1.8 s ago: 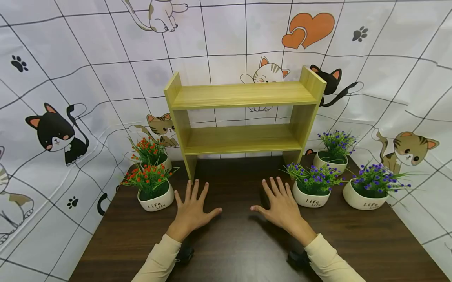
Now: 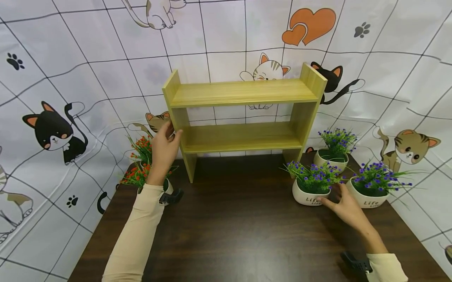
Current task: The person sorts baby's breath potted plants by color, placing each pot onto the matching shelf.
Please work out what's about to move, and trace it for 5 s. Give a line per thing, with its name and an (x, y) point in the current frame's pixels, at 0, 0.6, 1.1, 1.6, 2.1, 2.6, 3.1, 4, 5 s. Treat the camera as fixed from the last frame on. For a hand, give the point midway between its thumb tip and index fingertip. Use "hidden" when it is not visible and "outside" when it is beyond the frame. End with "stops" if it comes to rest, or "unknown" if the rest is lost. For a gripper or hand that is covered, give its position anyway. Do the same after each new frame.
white pot with purple flowers: (312, 185) (312, 186) (311, 185) (310, 184) (310, 175) (306, 167) (298, 160) (272, 148) (244, 140)
right hand: (322, 188) (317, 187) (314, 187) (314, 186) (317, 179) (315, 172) (307, 165) (281, 152) (250, 144)

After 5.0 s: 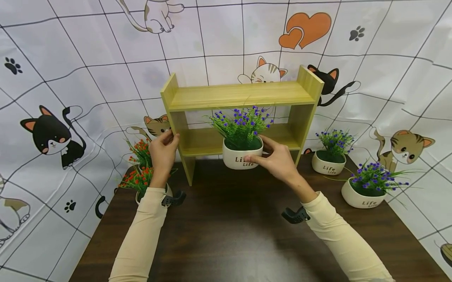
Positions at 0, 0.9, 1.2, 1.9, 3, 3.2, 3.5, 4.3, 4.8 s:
white pot with purple flowers: (243, 142) (219, 137) (214, 135) (204, 134) (199, 133) stops
right hand: (249, 146) (224, 140) (218, 138) (207, 136) (204, 133) (204, 132) (209, 129) (252, 129) (293, 121)

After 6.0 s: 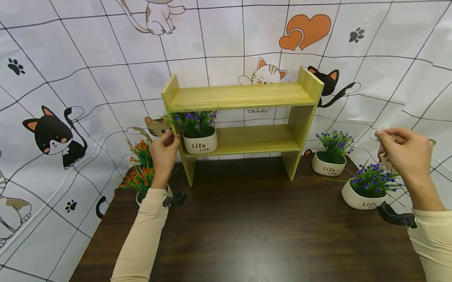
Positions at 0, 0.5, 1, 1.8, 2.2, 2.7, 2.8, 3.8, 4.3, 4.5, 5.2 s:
white pot with purple flowers: (367, 189) (367, 189) (367, 189) (367, 189) (365, 188) (363, 189) (363, 189) (360, 183) (353, 173) (349, 169) (335, 157)

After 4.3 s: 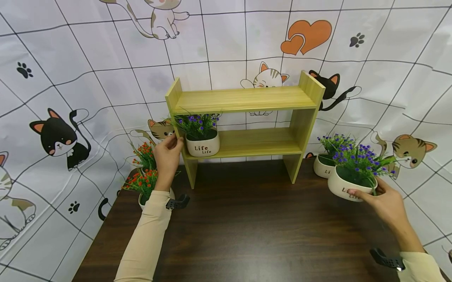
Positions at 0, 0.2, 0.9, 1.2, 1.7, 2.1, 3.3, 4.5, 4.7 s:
white pot with purple flowers: (355, 175) (352, 171) (337, 158) (327, 153) (309, 147) (292, 143) (251, 138) (242, 134) (241, 132)
right hand: (357, 181) (351, 181) (338, 172) (328, 166) (310, 156) (294, 152) (251, 145) (245, 134) (244, 133)

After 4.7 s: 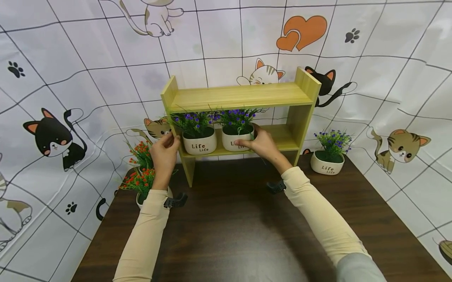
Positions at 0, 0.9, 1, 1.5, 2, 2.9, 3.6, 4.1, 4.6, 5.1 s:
right hand: (241, 130) (240, 130) (240, 130) (241, 129) (245, 124) (281, 134) (312, 142) (330, 149) (337, 154) (339, 159)

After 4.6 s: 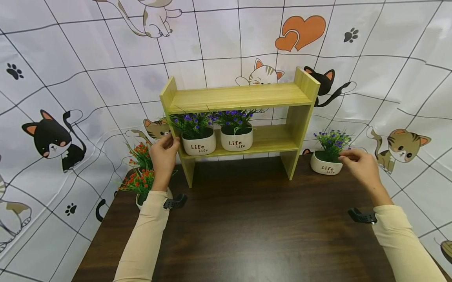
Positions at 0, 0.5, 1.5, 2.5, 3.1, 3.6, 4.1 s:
right hand: (337, 154) (338, 159) (329, 159) (326, 163) (324, 161) (325, 159) (330, 157)

